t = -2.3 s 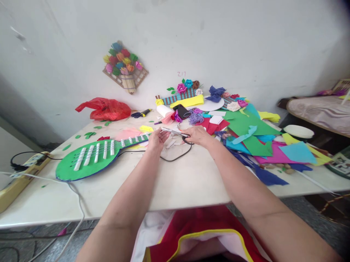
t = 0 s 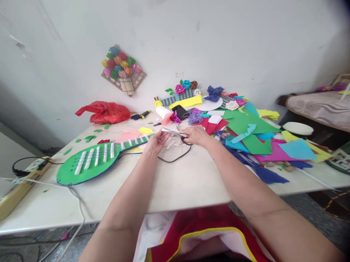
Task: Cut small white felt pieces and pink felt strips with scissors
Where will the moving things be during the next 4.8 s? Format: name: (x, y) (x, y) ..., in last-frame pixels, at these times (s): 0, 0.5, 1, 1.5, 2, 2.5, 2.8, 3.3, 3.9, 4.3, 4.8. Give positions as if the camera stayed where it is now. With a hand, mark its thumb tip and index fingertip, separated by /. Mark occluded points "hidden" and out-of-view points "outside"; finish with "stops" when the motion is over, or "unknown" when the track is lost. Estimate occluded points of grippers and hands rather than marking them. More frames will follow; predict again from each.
black-handled scissors: (178, 133) (178, 133) (177, 134) (177, 134) (177, 134) (178, 132) (195, 132) (195, 133) (195, 133) (201, 131) (201, 131)
small white felt piece: (166, 130) (166, 130) (165, 131) (166, 131) (165, 131) (167, 131) (167, 131) (167, 130) (168, 130) (172, 131) (174, 131)
left hand: (162, 132)/(163, 129) (162, 131)/(163, 129) (163, 132)/(165, 130) (163, 132)/(164, 130) (165, 133)/(166, 132) (166, 132)/(167, 131) (165, 130)/(167, 131) (166, 128)/(167, 131) (167, 127)/(167, 132) (170, 128)/(170, 131) (170, 128)/(169, 135)
right hand: (184, 139)/(180, 132) (183, 138)/(179, 133) (183, 140)/(179, 133) (183, 139)/(179, 134) (182, 140)/(179, 133) (182, 136)/(182, 134) (193, 133)/(198, 129) (196, 138)/(198, 137) (193, 129)/(195, 131) (176, 130)/(175, 138) (178, 127)/(177, 136)

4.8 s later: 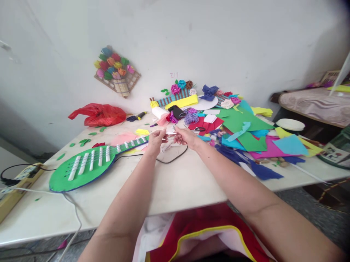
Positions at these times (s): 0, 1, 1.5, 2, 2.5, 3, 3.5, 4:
small white felt piece: (170, 132) (170, 133) (170, 133) (170, 134) (160, 129) (148, 128) (171, 134) (172, 135)
left hand: (167, 129)/(165, 136) (168, 129)/(166, 136) (169, 130)/(166, 136) (169, 130)/(166, 136) (161, 127)/(158, 132) (148, 124)/(148, 130) (174, 136)/(170, 139) (173, 136)/(169, 141)
right hand: (174, 128)/(173, 136) (173, 132)/(173, 137) (173, 134)/(172, 138) (173, 138)/(173, 142) (187, 126)/(186, 127) (191, 121)/(192, 124) (171, 132)/(173, 137) (172, 131)/(178, 137)

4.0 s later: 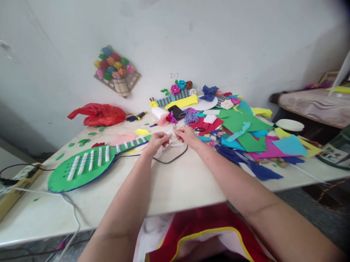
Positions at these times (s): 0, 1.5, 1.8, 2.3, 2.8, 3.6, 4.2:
right hand: (172, 131)/(178, 137) (178, 141)/(180, 142) (180, 144)/(180, 143) (182, 142)/(179, 141) (175, 140)/(175, 140) (170, 137)/(175, 140) (172, 140)/(167, 133)

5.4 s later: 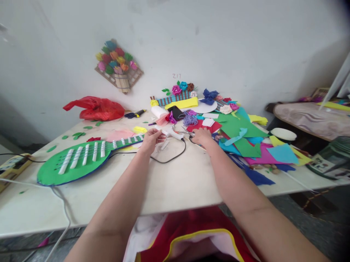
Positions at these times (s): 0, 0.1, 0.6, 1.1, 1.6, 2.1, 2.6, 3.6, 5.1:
black-handled scissors: (192, 135) (192, 135) (191, 132) (179, 125) (175, 128) (175, 127) (173, 134) stops
left hand: (163, 130)/(159, 133) (163, 130)/(160, 133) (163, 129)/(160, 132) (167, 131)/(163, 131) (171, 134)/(168, 136) (168, 133)/(166, 135) (163, 130)/(162, 132) stops
right hand: (192, 138)/(193, 133) (193, 138)/(193, 132) (194, 134)/(192, 131) (176, 131)/(177, 127) (171, 136)/(174, 130) (170, 134)/(173, 131) (170, 137)/(174, 139) (168, 142)/(170, 144) (168, 141)/(171, 144)

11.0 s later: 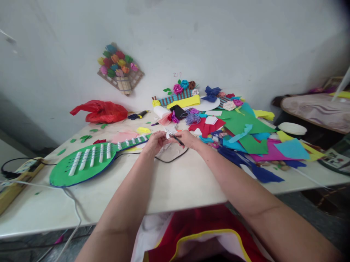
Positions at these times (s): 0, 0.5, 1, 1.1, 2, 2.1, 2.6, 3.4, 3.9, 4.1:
black-handled scissors: (173, 135) (172, 134) (176, 128) (178, 127) (177, 125) (177, 126) (177, 127) (177, 127) (174, 134) (173, 135)
small white felt piece: (168, 135) (169, 136) (169, 136) (169, 136) (171, 133) (171, 133) (171, 134) (168, 129) stops
right hand: (168, 141)/(172, 143) (169, 139)/(174, 143) (171, 137)/(173, 134) (172, 136)/(174, 132) (173, 135)/(172, 129) (173, 135)/(172, 130) (172, 137)/(172, 131) (171, 135)/(174, 129) (171, 138)/(173, 139) (171, 140)/(174, 141)

